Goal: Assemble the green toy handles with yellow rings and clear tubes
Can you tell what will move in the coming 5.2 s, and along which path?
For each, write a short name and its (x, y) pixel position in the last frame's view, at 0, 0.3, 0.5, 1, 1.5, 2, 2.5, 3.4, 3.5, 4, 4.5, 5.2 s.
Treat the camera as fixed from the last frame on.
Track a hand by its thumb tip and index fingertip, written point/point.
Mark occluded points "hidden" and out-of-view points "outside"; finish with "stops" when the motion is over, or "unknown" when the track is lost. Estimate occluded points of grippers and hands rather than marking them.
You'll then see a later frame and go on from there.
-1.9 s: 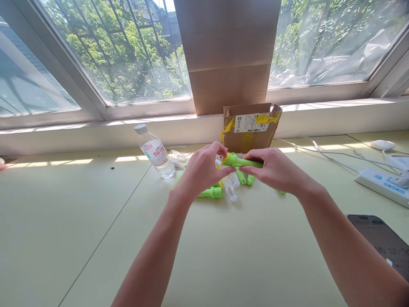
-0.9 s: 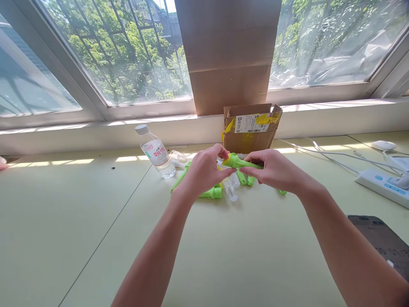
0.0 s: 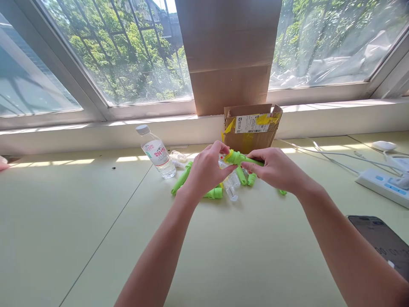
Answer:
green toy handle: (252, 161) (252, 164) (253, 164) (253, 163) (254, 162) (254, 163) (254, 166) (248, 177) (246, 170) (248, 175) (247, 158) (251, 159)
yellow ring: (229, 156) (230, 156) (231, 155) (232, 154) (233, 152) (234, 152) (235, 151) (241, 162) (238, 162) (234, 154) (226, 145) (228, 146)
left hand: (237, 167)/(228, 157) (236, 167)/(229, 158) (236, 166)/(229, 159) (236, 166)/(230, 157) (238, 163)/(230, 158) (240, 161)/(231, 156) (241, 161)/(233, 155) (235, 168)/(234, 169) (239, 171)/(234, 172) (242, 164)/(236, 149) (235, 154)/(224, 143) (234, 157)/(225, 150)
right hand: (242, 164)/(250, 173) (243, 170)/(248, 170) (246, 170)/(251, 169) (244, 167)/(250, 172) (243, 165)/(250, 170) (243, 164)/(255, 174) (245, 163)/(253, 175) (243, 166)/(255, 176) (241, 166)/(253, 176) (239, 155)/(242, 168) (242, 161)/(241, 154) (247, 161)/(243, 159)

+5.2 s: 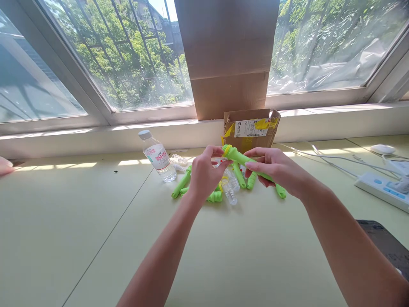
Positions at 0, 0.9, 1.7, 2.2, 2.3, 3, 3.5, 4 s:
yellow ring: (228, 151) (229, 153) (230, 156) (230, 160) stops
left hand: (233, 161)/(225, 155) (234, 163)/(228, 155) (236, 165)/(227, 160) (235, 168)/(229, 163) (235, 168)/(228, 164) (239, 171)/(229, 165) (236, 173)/(230, 167) (235, 172)/(230, 164)
right hand: (245, 165)/(242, 163) (243, 165)/(246, 164) (243, 172)/(245, 167) (244, 168)/(245, 174) (245, 167)/(246, 174) (244, 174)/(247, 172) (244, 170)/(246, 172) (244, 179)/(247, 171)

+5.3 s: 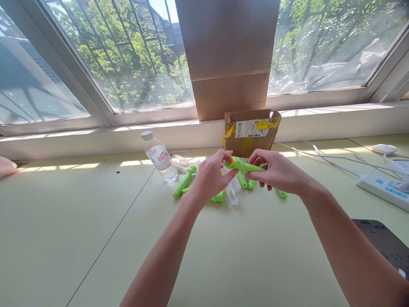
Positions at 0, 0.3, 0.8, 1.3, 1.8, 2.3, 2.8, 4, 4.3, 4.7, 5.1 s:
right hand: (248, 176)/(251, 171) (247, 170)/(248, 171) (247, 174)/(249, 171) (245, 175)/(248, 174) (245, 172)/(251, 178) (249, 179)/(250, 174) (247, 168)/(249, 169) (246, 169)/(248, 170) (248, 167)/(249, 166) (247, 172)/(249, 167) (246, 165)/(249, 171)

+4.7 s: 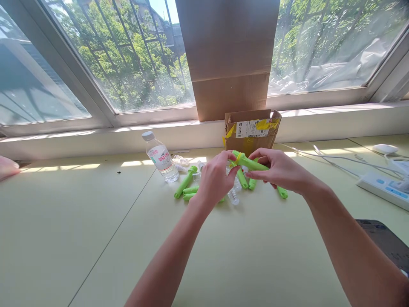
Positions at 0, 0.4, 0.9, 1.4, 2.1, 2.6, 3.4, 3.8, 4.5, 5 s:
left hand: (239, 167)/(235, 161) (238, 168)/(236, 161) (241, 167)/(236, 161) (236, 166)/(236, 162) (240, 167)/(235, 164) (238, 162)/(228, 162) (206, 163)/(203, 165) (218, 172)/(217, 170) stops
right hand: (248, 172)/(249, 167) (247, 165)/(249, 171) (246, 167)/(249, 170) (244, 172)/(248, 168) (245, 168)/(249, 175) (246, 171)/(248, 171) (247, 172)/(247, 173) (247, 173)/(246, 175) stops

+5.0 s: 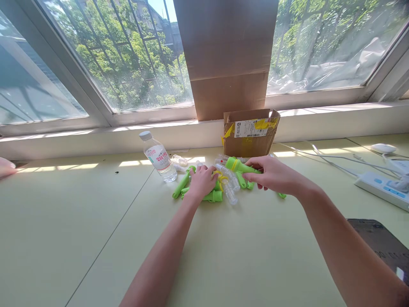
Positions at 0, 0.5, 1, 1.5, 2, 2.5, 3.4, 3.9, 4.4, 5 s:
green toy handle: (249, 171) (249, 171) (248, 171) (249, 172) (247, 175) (247, 177) (253, 181) (252, 186) (252, 189) (255, 186)
yellow ring: (235, 165) (235, 166) (235, 166) (235, 167) (234, 172) (237, 172) (250, 173) (247, 177) (246, 181) (246, 177)
small white translucent insert: hidden (211, 162) (215, 160) (215, 164) (220, 170) (221, 165) (242, 159) (238, 163) (236, 170) (235, 167)
clear plastic tube: (230, 194) (230, 194) (230, 194) (230, 194) (230, 194) (230, 194) (230, 193) (224, 169) (218, 155) (228, 163)
left hand: (217, 173)/(216, 171) (215, 164)/(211, 162) (221, 162)/(214, 160) (225, 165)/(220, 165) (225, 158)/(225, 171) (226, 165)/(223, 156) (238, 206)/(237, 182) (233, 174)/(230, 165) (210, 144)/(218, 154) (231, 155)/(230, 164)
right hand: (244, 175)/(245, 178) (244, 176)/(245, 178) (244, 177)/(246, 179) (244, 177)/(247, 180) (246, 181)/(246, 184) (245, 184)/(249, 183) (249, 185)/(244, 181) (248, 189)/(242, 184) (246, 192)/(243, 187) (245, 187)/(246, 184)

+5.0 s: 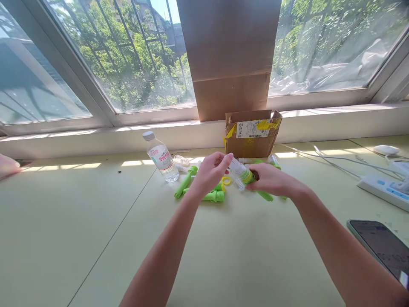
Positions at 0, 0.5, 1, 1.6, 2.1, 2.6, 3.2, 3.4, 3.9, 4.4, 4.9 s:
green toy handle: (257, 186) (255, 177) (254, 180) (251, 183) (251, 182) (253, 179) (253, 178) (252, 175) (252, 174) (252, 170) (248, 170)
yellow ring: (248, 177) (242, 174) (240, 179) (236, 182) (236, 181) (235, 178) (234, 178) (233, 175) (233, 173) (232, 171) (228, 171)
small white translucent insert: (238, 167) (229, 172) (227, 178) hidden hidden (223, 178) (223, 178) (222, 174) stops
clear plastic tube: (231, 163) (224, 171) (223, 178) (222, 181) (221, 180) (219, 178) (219, 178) (218, 173) stops
left hand: (234, 156)/(233, 165) (231, 165)/(231, 168) (230, 183)/(232, 172) (230, 190)/(234, 179) (229, 188)/(234, 178) (222, 167)/(228, 163) (217, 153)/(214, 158) (221, 158)/(216, 173) (226, 166)/(222, 171) (228, 182)/(220, 178) (221, 181)/(215, 181)
right hand: (248, 188)/(248, 184) (247, 182)/(247, 181) (246, 187)/(245, 183) (243, 187)/(244, 188) (251, 187)/(245, 184) (249, 184)/(241, 177) (249, 183)/(240, 175) (248, 180)/(239, 172) (245, 178)/(239, 171) (247, 177)/(237, 165) (249, 169)/(237, 168)

